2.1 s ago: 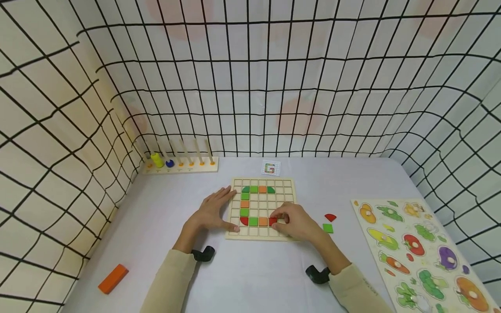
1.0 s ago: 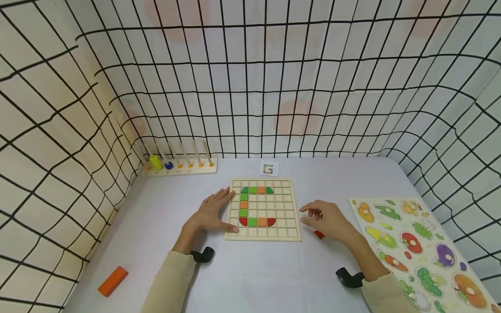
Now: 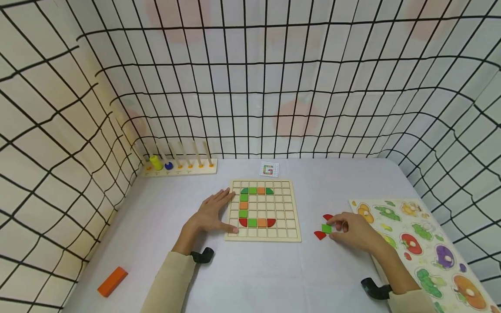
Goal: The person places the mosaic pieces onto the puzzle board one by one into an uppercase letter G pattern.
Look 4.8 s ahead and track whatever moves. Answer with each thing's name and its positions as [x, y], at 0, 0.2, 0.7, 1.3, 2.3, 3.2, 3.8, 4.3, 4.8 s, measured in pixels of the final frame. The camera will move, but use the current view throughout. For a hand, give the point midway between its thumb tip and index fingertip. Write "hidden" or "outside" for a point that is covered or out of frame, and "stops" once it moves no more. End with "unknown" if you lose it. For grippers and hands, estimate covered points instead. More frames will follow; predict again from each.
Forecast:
green square mosaic piece: [326, 229] [326, 229] [320, 218] [299, 212] [274, 212] stops
right hand: [331, 230] [332, 230] [325, 220] [305, 214] [279, 213] [277, 213] [293, 210] [320, 211] [330, 217]

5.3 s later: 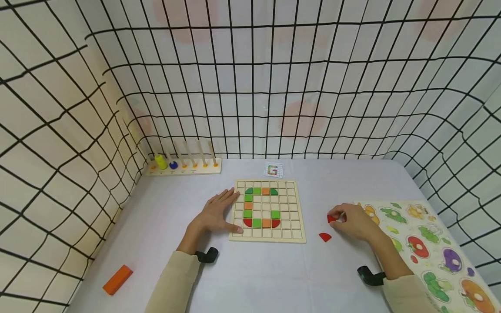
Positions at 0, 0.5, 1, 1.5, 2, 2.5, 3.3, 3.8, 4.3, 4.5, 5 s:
red quarter-circle mosaic piece: [331, 218] [326, 212] [310, 206] [291, 203] [279, 205] [276, 205] stops
right hand: [332, 219] [327, 213] [312, 207] [293, 205] [280, 205] [277, 206] [279, 205] [299, 206] [317, 216] [320, 222] [325, 236]

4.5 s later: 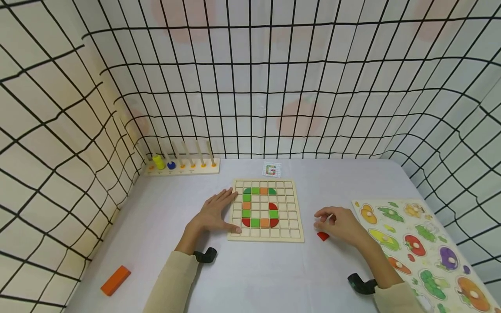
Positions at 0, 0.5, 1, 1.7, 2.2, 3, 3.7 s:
red quarter-circle mosaic piece: [323, 236] [323, 235] [320, 231] [314, 221] [299, 210] [272, 204] [265, 206]
right hand: [318, 221] [324, 235] [323, 231] [317, 222] [301, 212] [275, 205] [268, 205]

